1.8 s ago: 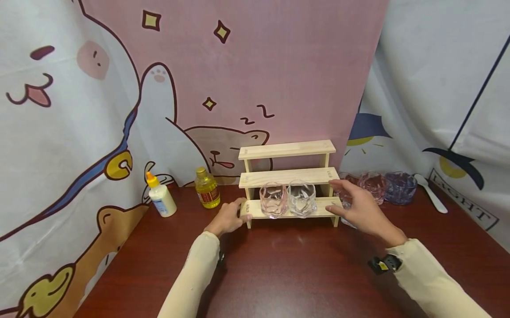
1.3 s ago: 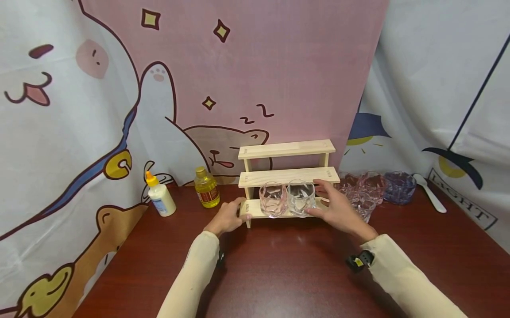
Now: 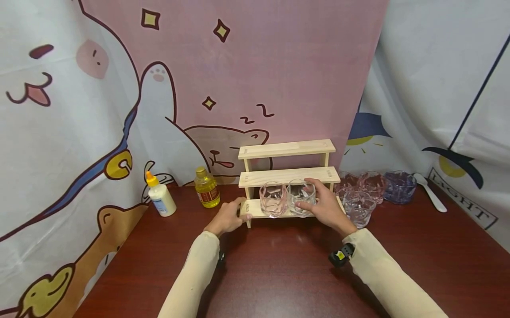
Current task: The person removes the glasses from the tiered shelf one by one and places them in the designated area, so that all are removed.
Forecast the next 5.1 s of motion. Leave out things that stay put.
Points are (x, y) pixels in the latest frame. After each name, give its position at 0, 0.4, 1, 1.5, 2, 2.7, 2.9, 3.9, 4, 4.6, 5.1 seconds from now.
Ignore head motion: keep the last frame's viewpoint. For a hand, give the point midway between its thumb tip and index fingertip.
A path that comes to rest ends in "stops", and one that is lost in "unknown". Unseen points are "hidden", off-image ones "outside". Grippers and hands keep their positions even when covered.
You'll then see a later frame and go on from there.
clear faceted glass: (302, 199) (302, 198) (304, 200) (308, 200) (321, 202) (345, 207) (352, 211) (387, 220) (389, 220) (397, 217) (394, 214)
right hand: (307, 191) (307, 191) (308, 191) (313, 191) (326, 193) (349, 198) (356, 202) (392, 210) (395, 210) (402, 209) (400, 206)

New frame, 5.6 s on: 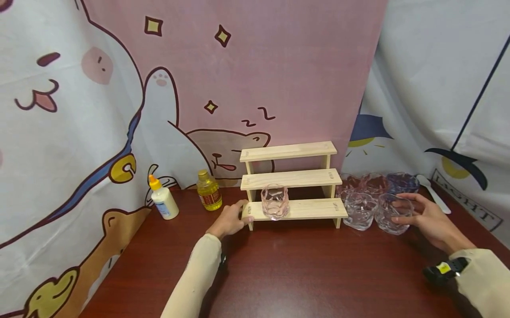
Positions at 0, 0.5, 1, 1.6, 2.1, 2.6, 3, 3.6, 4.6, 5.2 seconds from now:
pink faceted glass: (275, 202) (275, 202) (275, 202) (275, 202) (275, 202) (274, 202) (275, 201) (275, 204) (334, 222) (404, 238)
right hand: (398, 208) (395, 204) (400, 206) (374, 195) (316, 196) (287, 199) (281, 194) (279, 195) (339, 212) (410, 229)

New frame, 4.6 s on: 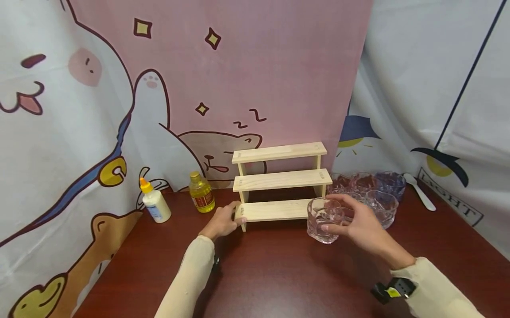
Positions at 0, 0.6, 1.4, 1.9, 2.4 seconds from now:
pink faceted glass: (325, 221) (392, 235) (422, 220) (417, 212) (415, 209)
right hand: (329, 211) (397, 225) (434, 210) (435, 204) (431, 203)

